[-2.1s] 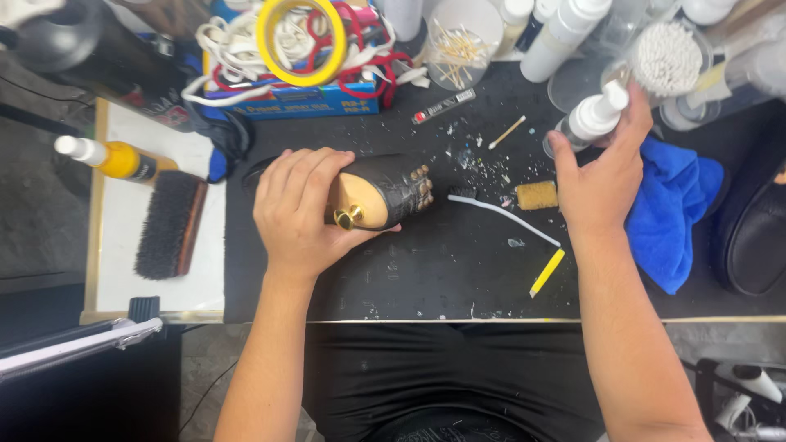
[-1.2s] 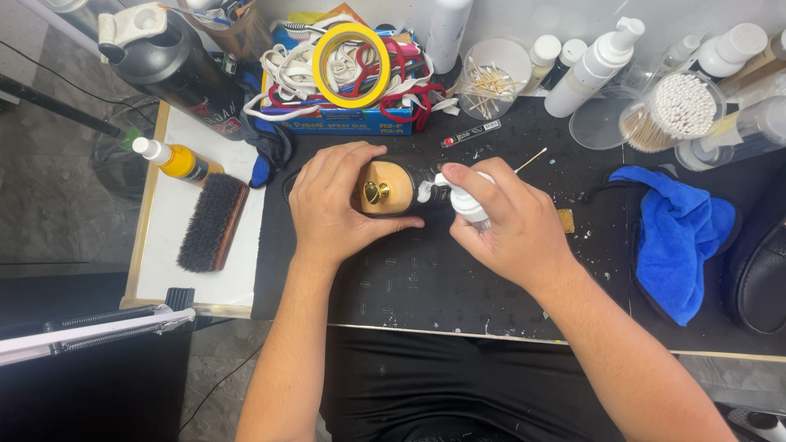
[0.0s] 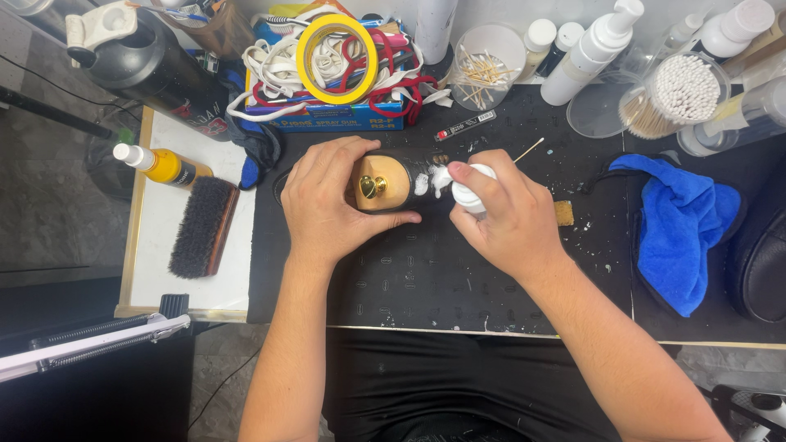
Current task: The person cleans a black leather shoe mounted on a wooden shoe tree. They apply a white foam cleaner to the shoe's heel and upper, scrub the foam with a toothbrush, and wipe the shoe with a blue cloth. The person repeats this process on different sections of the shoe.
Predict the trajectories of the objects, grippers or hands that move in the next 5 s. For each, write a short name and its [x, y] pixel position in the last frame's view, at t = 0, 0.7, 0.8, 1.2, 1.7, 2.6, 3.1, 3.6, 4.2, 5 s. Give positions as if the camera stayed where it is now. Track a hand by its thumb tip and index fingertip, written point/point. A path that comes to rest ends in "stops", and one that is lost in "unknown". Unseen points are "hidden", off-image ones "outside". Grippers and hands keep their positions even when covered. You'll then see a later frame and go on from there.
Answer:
black leather loafer with wooden shoe tree: [378, 183] [376, 182] [377, 179] [375, 175] [387, 185] [393, 191] [372, 195] [372, 197] stops
foam cleaner pump bottle: [472, 190] [476, 193] [480, 196] [473, 197] [555, 142] stops
pale blue toothbrush: hidden hidden hidden hidden hidden [506, 212] [468, 215] [479, 210] [480, 210] [476, 221]
left hand: [419, 217]/[373, 148] [419, 215]/[373, 144] [419, 216]/[374, 143] [418, 208]/[372, 138] [429, 214]/[387, 149] [432, 211]/[399, 153] [412, 209]/[398, 166] [415, 215]/[404, 175] [412, 217]/[397, 181] [425, 213]/[402, 169]
right hand: [457, 204]/[455, 161] [461, 219]/[467, 156] [461, 223]/[466, 156] [454, 222]/[460, 157] [537, 158]/[632, 83] [520, 228]/[515, 210] [480, 227]/[473, 216] [482, 227]/[478, 220] [482, 220]/[480, 215] [476, 232]/[475, 222]

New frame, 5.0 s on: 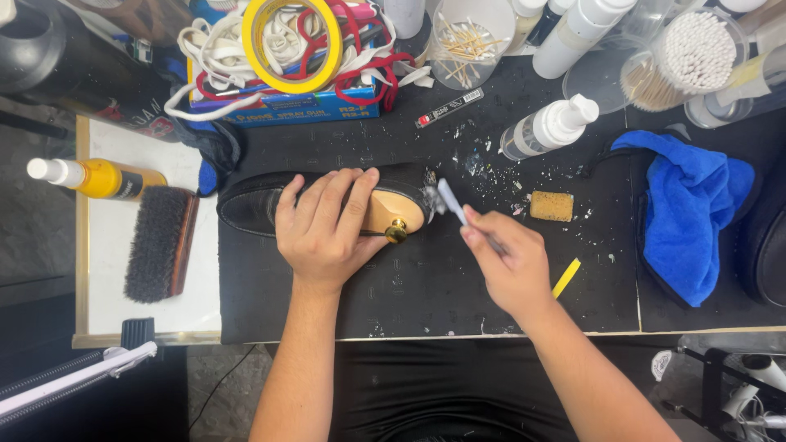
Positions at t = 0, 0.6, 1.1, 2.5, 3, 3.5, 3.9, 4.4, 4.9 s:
black leather loafer with wooden shoe tree: [332, 201] [338, 185] [335, 177] [320, 183] [316, 184] [315, 187] stops
pale blue toothbrush: [463, 216] [451, 200] [441, 200] [465, 179] [462, 175] [459, 190] [462, 184] [457, 181] [453, 207]
left hand: [402, 215]/[371, 167] [412, 206]/[373, 138] [411, 197]/[368, 132] [366, 198]/[348, 156] [378, 191]/[353, 156] [365, 189]/[352, 158] [373, 196]/[351, 163] [358, 195]/[349, 163] [369, 194]/[344, 156]
right hand: [463, 231]/[462, 218] [451, 224]/[446, 209] [448, 222]/[442, 204] [472, 196]/[469, 178] [465, 201]/[463, 180] [469, 206]/[466, 192] [462, 203]/[462, 190] [463, 210]/[460, 189] [461, 219]/[461, 199]

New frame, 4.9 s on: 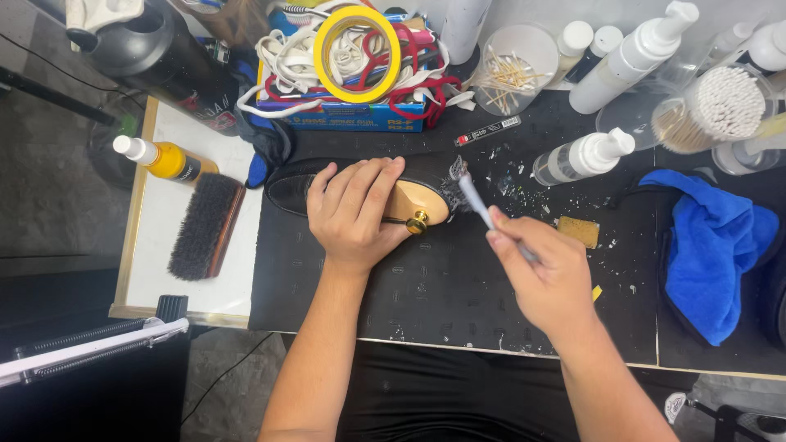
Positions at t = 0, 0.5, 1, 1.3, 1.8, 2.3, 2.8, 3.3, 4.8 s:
pale blue toothbrush: [488, 217] [468, 206] [459, 202] [471, 196] [474, 210] [478, 214] [466, 217] [460, 219] [475, 202]
left hand: [413, 198]/[397, 161] [434, 197]/[385, 143] [429, 195]/[380, 145] [431, 196]/[386, 143] [430, 207]/[395, 149] [428, 207]/[397, 148] [429, 208]/[393, 145] [427, 202]/[388, 142] [421, 195]/[387, 152]
right hand: [495, 229]/[496, 211] [459, 229]/[460, 216] [453, 229]/[452, 216] [468, 218]/[467, 208] [479, 232]/[475, 216] [482, 235]/[477, 218] [462, 239]/[460, 229] [452, 235]/[453, 223] [469, 223]/[465, 213]

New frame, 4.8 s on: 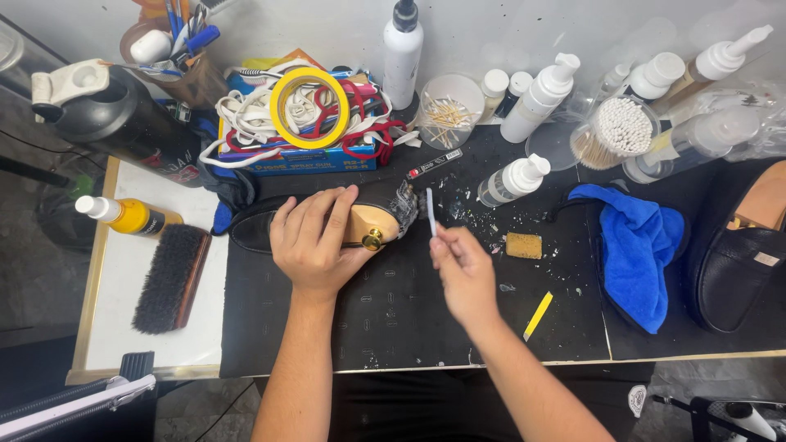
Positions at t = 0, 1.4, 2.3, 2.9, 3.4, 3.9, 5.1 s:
black leather loafer with wooden shoe tree: [329, 221] [328, 226] [333, 227] [337, 229] [335, 225] [349, 224] [359, 250]
pale blue toothbrush: [434, 227] [442, 234] [449, 212] [450, 219] [433, 245] [429, 237] [501, 252]
blue microfiber cloth: [635, 249] [635, 249] [635, 249] [635, 249] [635, 249] [635, 249] [636, 227]
left hand: [384, 222]/[350, 188] [385, 240]/[361, 197] [381, 238]/[367, 202] [381, 237]/[370, 204] [370, 231]/[361, 196] [404, 234]/[361, 184] [414, 270]/[388, 210]
right hand: [432, 246]/[427, 238] [448, 249]/[445, 233] [449, 232]/[447, 220] [454, 239]/[451, 225] [433, 254]/[430, 242] [423, 254]/[419, 245] [611, 241]/[639, 214]

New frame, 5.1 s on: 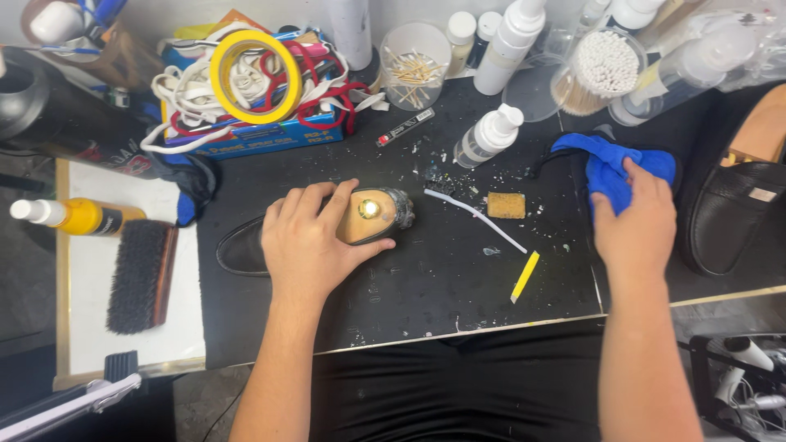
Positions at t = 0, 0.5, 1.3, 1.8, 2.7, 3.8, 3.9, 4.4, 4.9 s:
black leather loafer with wooden shoe tree: [325, 230] [323, 232] [318, 247] [307, 257] [311, 266] [330, 263] [328, 259] [326, 256] [336, 242]
blue microfiber cloth: [624, 178] [467, 225] [376, 187] [357, 211] [364, 224] [428, 256] [444, 257] [411, 230] [435, 239]
left hand: [387, 246]/[352, 184] [388, 249]/[351, 186] [383, 259]/[332, 209] [385, 263]/[345, 219] [378, 274]/[330, 229] [372, 274]/[331, 229] [369, 279]/[313, 227] [370, 278]/[318, 219] [388, 272]/[346, 205]
right hand: [600, 195]/[629, 163] [466, 254]/[472, 235] [432, 173]/[404, 184] [369, 221]/[353, 209] [379, 233]/[365, 220] [443, 294]/[429, 275] [469, 295]/[458, 270] [396, 268]/[411, 244] [417, 248]/[426, 224]

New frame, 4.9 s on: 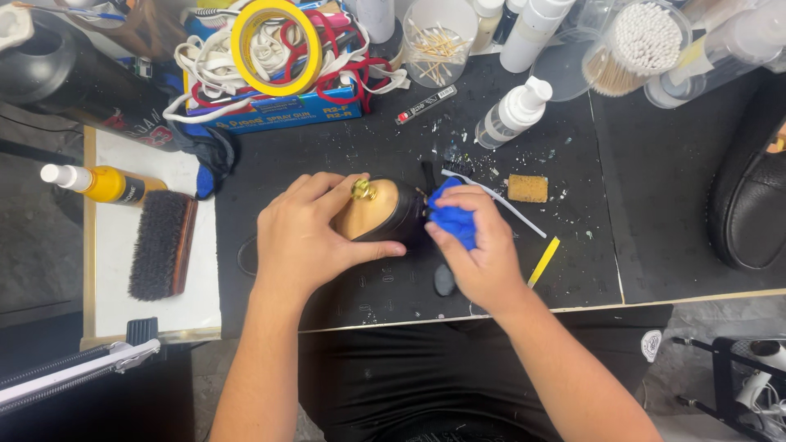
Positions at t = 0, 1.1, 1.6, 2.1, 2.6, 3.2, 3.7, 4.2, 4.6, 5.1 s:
black leather loafer with wooden shoe tree: [350, 219] [332, 222] [365, 203] [370, 215] [351, 208] [304, 219] [340, 229] [346, 216] stops
foam cleaner pump bottle: [512, 113] [512, 113] [512, 113] [512, 113] [512, 113] [512, 113] [512, 113] [512, 113] [510, 119] [448, 159]
blue microfiber cloth: [452, 221] [628, 184] [613, 182] [624, 183] [613, 186] [608, 211] stops
left hand: [401, 253]/[362, 181] [434, 166]/[407, 152] [363, 262]/[315, 187] [330, 276]/[365, 239] [296, 259]/[389, 229] [394, 269]/[377, 246] [328, 246]/[357, 236] [311, 253]/[320, 275] [286, 226]/[245, 194] [276, 216]/[264, 203]
right hand: [433, 230]/[444, 206] [603, 189]/[631, 172] [590, 180]/[630, 154] [603, 189]/[633, 171] [599, 198]/[625, 175] [401, 325]/[412, 246] [398, 207]/[394, 190] [429, 191]/[430, 180] [491, 148]/[539, 94] [444, 197]/[446, 111]

